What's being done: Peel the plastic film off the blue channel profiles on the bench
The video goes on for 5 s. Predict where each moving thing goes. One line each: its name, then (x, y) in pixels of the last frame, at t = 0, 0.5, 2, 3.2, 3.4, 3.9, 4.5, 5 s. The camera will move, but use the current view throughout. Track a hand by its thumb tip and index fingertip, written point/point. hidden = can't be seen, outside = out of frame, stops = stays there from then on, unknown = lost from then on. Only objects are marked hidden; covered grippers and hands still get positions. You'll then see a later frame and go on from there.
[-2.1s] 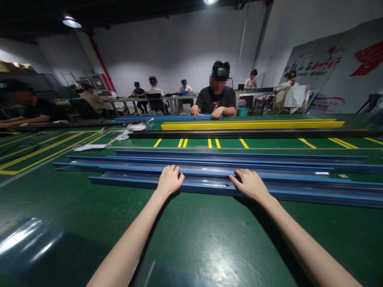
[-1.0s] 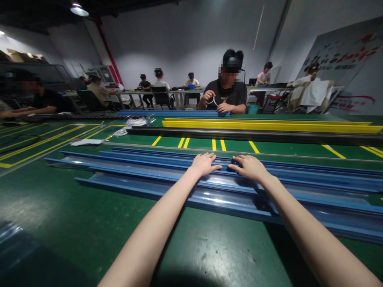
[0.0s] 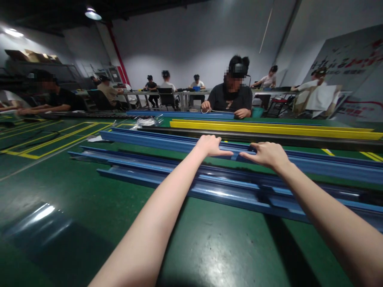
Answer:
long blue channel profile: (234, 153) (245, 200) (230, 242) (210, 229) (196, 226) (164, 223) (135, 222) (130, 224)
left hand: (234, 154)/(217, 145) (246, 198)/(221, 172) (220, 236)/(208, 212) (197, 213)/(199, 207) (192, 210)/(191, 207) (209, 220)/(209, 215) (182, 211)/(184, 207) (229, 221)/(228, 217)
right hand: (240, 155)/(252, 150) (258, 196)/(278, 187) (237, 247)/(247, 225) (295, 241)/(296, 243) (272, 231)/(273, 234) (233, 227)/(236, 227) (289, 246)/(291, 248) (269, 240)/(269, 241)

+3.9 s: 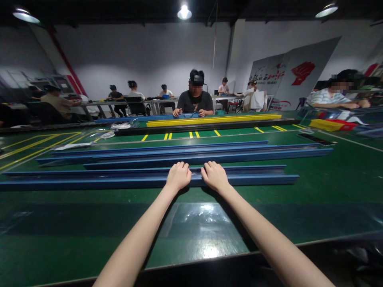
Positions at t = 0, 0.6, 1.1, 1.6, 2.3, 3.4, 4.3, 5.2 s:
long blue channel profile: (159, 178) (137, 179) (133, 179) (132, 177) (130, 181) stops
left hand: (189, 170)/(188, 170) (170, 169)/(171, 170) (200, 165)/(200, 166) (204, 169)/(203, 167) stops
right hand: (203, 168)/(205, 170) (231, 167)/(234, 171) (222, 168)/(224, 172) (221, 168)/(221, 171) (221, 171)/(222, 172) (224, 170)/(221, 169) stops

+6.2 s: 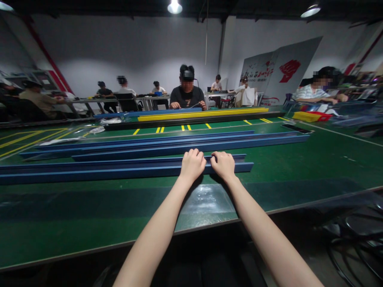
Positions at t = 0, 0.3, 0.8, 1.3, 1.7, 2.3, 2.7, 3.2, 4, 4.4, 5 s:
clear plastic film strip: (184, 200) (184, 200) (184, 200) (184, 202) (183, 201) (178, 183) (172, 167) (170, 167) (168, 164) (160, 165) (159, 164)
left hand: (203, 158)/(202, 160) (213, 169)/(210, 173) (204, 194)/(198, 187) (204, 192)/(198, 187) (203, 189)/(199, 186) (206, 170)/(203, 172) (202, 156)/(200, 157) (205, 161)/(203, 161) (210, 165)/(207, 157) stops
right hand: (213, 157)/(212, 157) (214, 158)/(211, 158) (213, 157)/(211, 157) (213, 157)/(212, 157) (213, 157)/(212, 157) (211, 169)/(207, 167) (210, 171)/(205, 158) (208, 168)/(207, 158) (231, 161)/(231, 155) (215, 163)/(215, 157) (237, 159)/(237, 159)

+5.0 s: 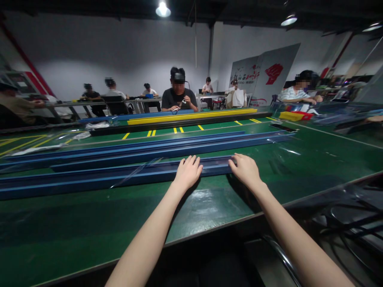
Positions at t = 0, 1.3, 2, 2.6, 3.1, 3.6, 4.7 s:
clear plastic film strip: (150, 170) (140, 169) (135, 169) (129, 169) (125, 170) (121, 170) (113, 172)
right hand: (230, 160)/(230, 160) (210, 167)/(209, 162) (223, 165)/(224, 162) (229, 163)/(230, 160) (222, 167)/(224, 162) (224, 165)/(224, 161) (229, 163)/(229, 160)

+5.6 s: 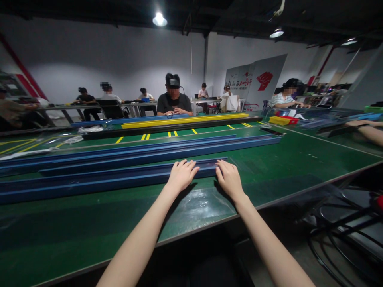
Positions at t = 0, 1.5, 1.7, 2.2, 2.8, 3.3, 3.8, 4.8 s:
left hand: (198, 169)/(197, 164) (190, 162)/(185, 167) (192, 164)/(188, 165) (198, 170)/(196, 163) (203, 176)/(201, 168) (203, 175)/(204, 171) stops
right hand: (217, 169)/(214, 165) (221, 168)/(218, 166) (217, 170)/(215, 168) (217, 170)/(213, 167) (237, 164)/(229, 165) (240, 167)/(232, 168) (235, 158)/(231, 161) (229, 160)/(230, 164)

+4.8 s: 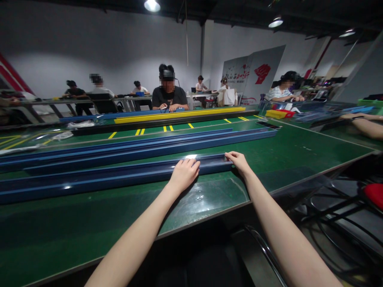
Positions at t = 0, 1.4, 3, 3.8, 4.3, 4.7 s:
left hand: (198, 169)/(199, 166) (198, 170)/(193, 169) stops

